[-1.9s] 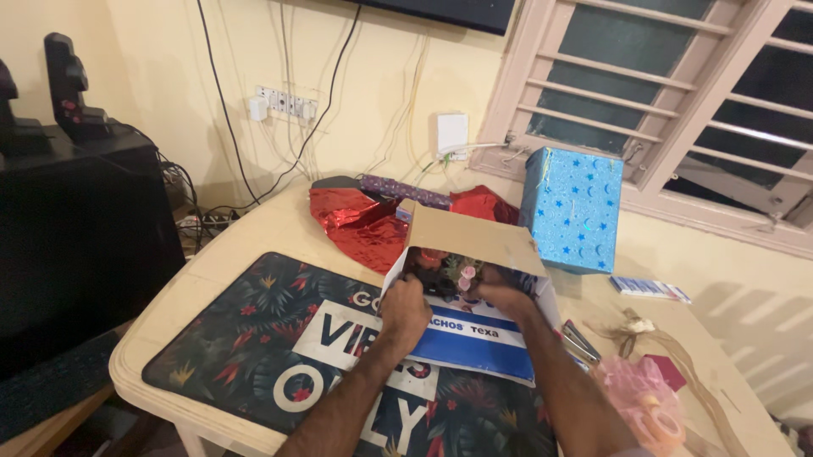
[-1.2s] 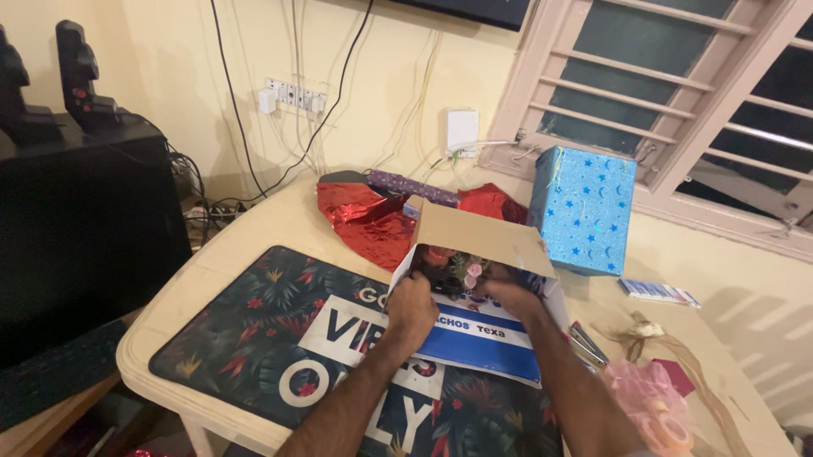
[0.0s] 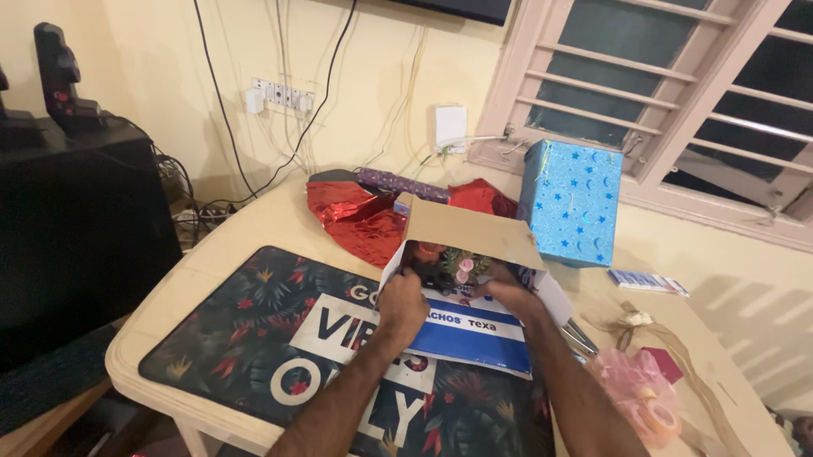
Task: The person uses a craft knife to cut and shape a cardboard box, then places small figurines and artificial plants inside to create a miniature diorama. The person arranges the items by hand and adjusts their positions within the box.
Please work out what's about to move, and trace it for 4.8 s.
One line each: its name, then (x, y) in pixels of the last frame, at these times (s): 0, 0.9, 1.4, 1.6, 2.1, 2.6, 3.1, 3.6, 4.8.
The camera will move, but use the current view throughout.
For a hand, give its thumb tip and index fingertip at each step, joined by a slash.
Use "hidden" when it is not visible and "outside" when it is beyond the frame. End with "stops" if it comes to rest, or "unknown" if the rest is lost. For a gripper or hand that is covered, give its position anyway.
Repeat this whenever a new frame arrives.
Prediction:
small blue and white packet: hidden (575, 359) (575, 359) (575, 359) (575, 359) (575, 359) (569, 357) (567, 345) (545, 357)
right hand: (472, 296)/(463, 268) (463, 296)/(459, 276) (475, 339)/(492, 306) (478, 359)/(486, 328) (477, 356)/(485, 327) (491, 353)/(493, 335) (575, 366)/(580, 364) (564, 359)/(576, 330) (553, 373)/(551, 357)

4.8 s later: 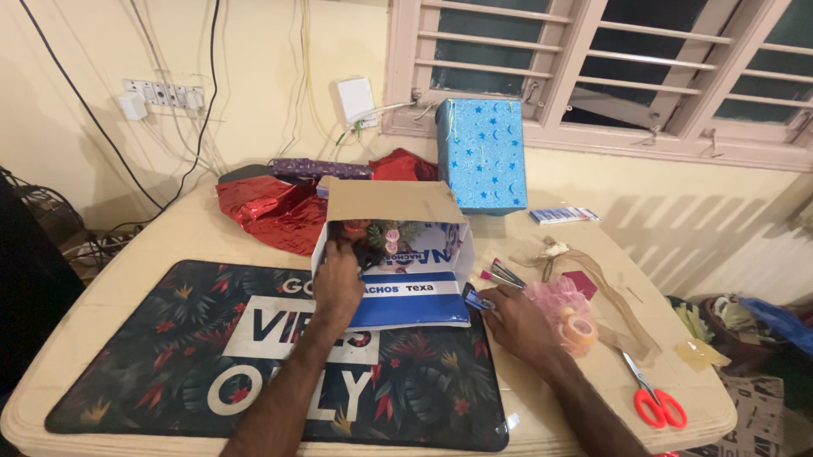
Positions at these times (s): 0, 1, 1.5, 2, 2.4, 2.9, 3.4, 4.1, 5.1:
small black figurine: (360, 253) (417, 281) (433, 240) stops
small blue and white packet: (476, 300) (486, 304) (486, 304) (486, 304) (486, 304) (486, 304) (486, 304) (484, 300) (493, 268)
left hand: (355, 277)/(347, 248) (381, 280)/(391, 254) (385, 286)/(386, 274) (387, 285)/(388, 275) (386, 288)/(385, 279) (385, 287)/(387, 281) (385, 283)/(388, 275) (373, 258)/(373, 253) (404, 293)/(398, 284)
right hand: (484, 312)/(481, 298) (422, 298)/(430, 269) (412, 264)/(429, 243) (412, 269)/(423, 250) (406, 268)/(426, 243) (401, 270)/(419, 250) (400, 286)/(405, 281) (473, 311)/(480, 296) (478, 276)/(488, 259)

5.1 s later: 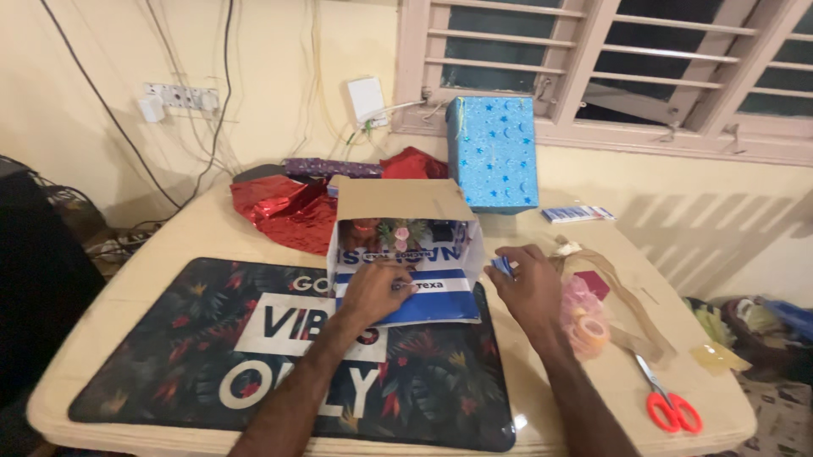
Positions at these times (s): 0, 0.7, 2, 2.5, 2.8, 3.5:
blue and white Nachos cardboard box: (403, 249) (403, 249) (405, 249) (407, 252) (401, 250) (399, 271)
small blue and white packet: (503, 267) (488, 298) hidden hidden (494, 307) hidden
left hand: (414, 290)/(408, 282) (397, 275)/(393, 261) (327, 247)/(341, 217) (353, 250)/(349, 225) (348, 245)/(349, 219) (333, 251)/(337, 223)
right hand: (488, 275)/(499, 258) (484, 305)/(482, 292) (471, 278)/(479, 256) (470, 279)/(468, 239) (469, 260)/(471, 221) (458, 253)/(462, 229)

